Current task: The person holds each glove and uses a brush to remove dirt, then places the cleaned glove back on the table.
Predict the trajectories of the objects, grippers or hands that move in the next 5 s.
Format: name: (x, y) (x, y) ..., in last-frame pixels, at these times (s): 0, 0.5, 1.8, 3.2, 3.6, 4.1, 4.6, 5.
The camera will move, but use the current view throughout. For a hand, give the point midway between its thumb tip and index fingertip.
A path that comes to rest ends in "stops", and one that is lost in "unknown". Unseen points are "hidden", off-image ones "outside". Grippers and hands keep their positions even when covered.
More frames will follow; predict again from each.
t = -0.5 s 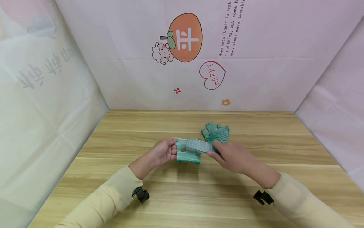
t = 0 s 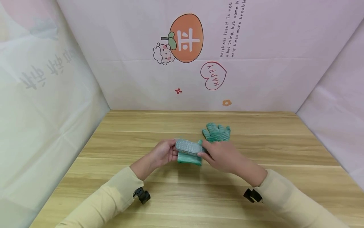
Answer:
gray cleaning brush: (194, 149) (201, 150) (197, 149) (194, 147) (199, 147) (205, 149) (201, 145) (195, 146)
right hand: (205, 154) (214, 157) (209, 155) (207, 152) (211, 154) (216, 156) (213, 153) (206, 152)

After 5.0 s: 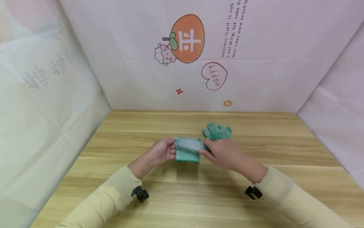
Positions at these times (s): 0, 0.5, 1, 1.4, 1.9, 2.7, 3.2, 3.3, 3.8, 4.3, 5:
gray cleaning brush: (196, 146) (202, 146) (207, 146) (214, 146) (221, 146) (227, 147) (229, 148) stops
green knit glove: (188, 151) (186, 148) (183, 144) (182, 142) (182, 138) (182, 129) (184, 124) (185, 124) (186, 125) (183, 130) (180, 131)
left hand: (182, 141) (181, 139) (177, 136) (175, 135) (175, 131) (175, 122) (179, 117) (180, 116) (182, 118) (179, 124) (175, 128)
right hand: (207, 152) (214, 154) (219, 154) (225, 155) (233, 154) (239, 157) stops

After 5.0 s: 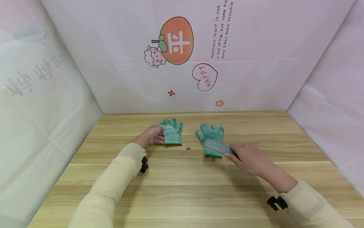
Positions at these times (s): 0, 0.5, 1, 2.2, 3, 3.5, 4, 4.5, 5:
gray cleaning brush: (222, 148) (221, 148) (221, 149) (225, 144) (230, 144) (233, 144) (235, 145) stops
left hand: (168, 130) (167, 131) (166, 133) (172, 129) (194, 130) (201, 131) (205, 135) (207, 140) (210, 143)
right hand: (233, 156) (232, 157) (232, 157) (236, 153) (242, 153) (245, 153) (247, 155) stops

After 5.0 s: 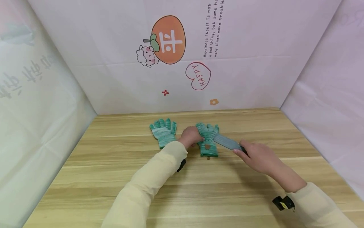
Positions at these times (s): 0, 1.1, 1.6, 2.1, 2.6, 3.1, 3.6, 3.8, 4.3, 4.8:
gray cleaning brush: (231, 144) (230, 145) (230, 145) (229, 145) (226, 145) (226, 142) (224, 139) (222, 138) (210, 134) (198, 132)
green knit glove: (208, 139) (207, 139) (206, 139) (206, 140) (201, 138) (197, 136) (192, 135) (190, 134) (189, 136) (187, 138)
left hand: (204, 141) (203, 140) (201, 138) (201, 136) (199, 133) (195, 130) (189, 127) (186, 126) (185, 129) (182, 130)
right hand: (242, 153) (241, 154) (240, 154) (239, 154) (237, 153) (237, 151) (234, 148) (232, 147) (221, 143) (210, 141)

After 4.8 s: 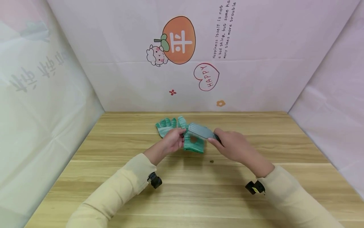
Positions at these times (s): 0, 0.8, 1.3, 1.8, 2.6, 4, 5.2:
gray cleaning brush: (205, 133) (200, 136) (201, 138) (204, 138) (197, 134) (196, 133) (204, 137)
green knit glove: (193, 138) (190, 138) (187, 137) (183, 136) (186, 137) (186, 137) (182, 135)
left hand: (189, 130) (186, 130) (181, 131) (178, 130) (181, 130) (181, 130) (176, 129)
right hand: (217, 142) (212, 144) (213, 145) (215, 145) (208, 141) (209, 141) (215, 145)

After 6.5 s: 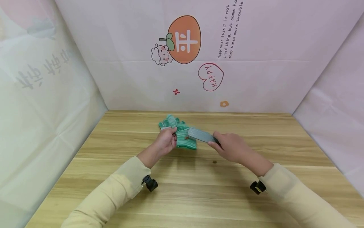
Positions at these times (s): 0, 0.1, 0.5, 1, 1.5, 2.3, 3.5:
gray cleaning brush: (205, 137) (206, 137) (206, 134) (196, 136) (204, 137) (196, 134) (206, 133)
right hand: (216, 145) (217, 145) (217, 143) (208, 143) (215, 145) (209, 141) (218, 142)

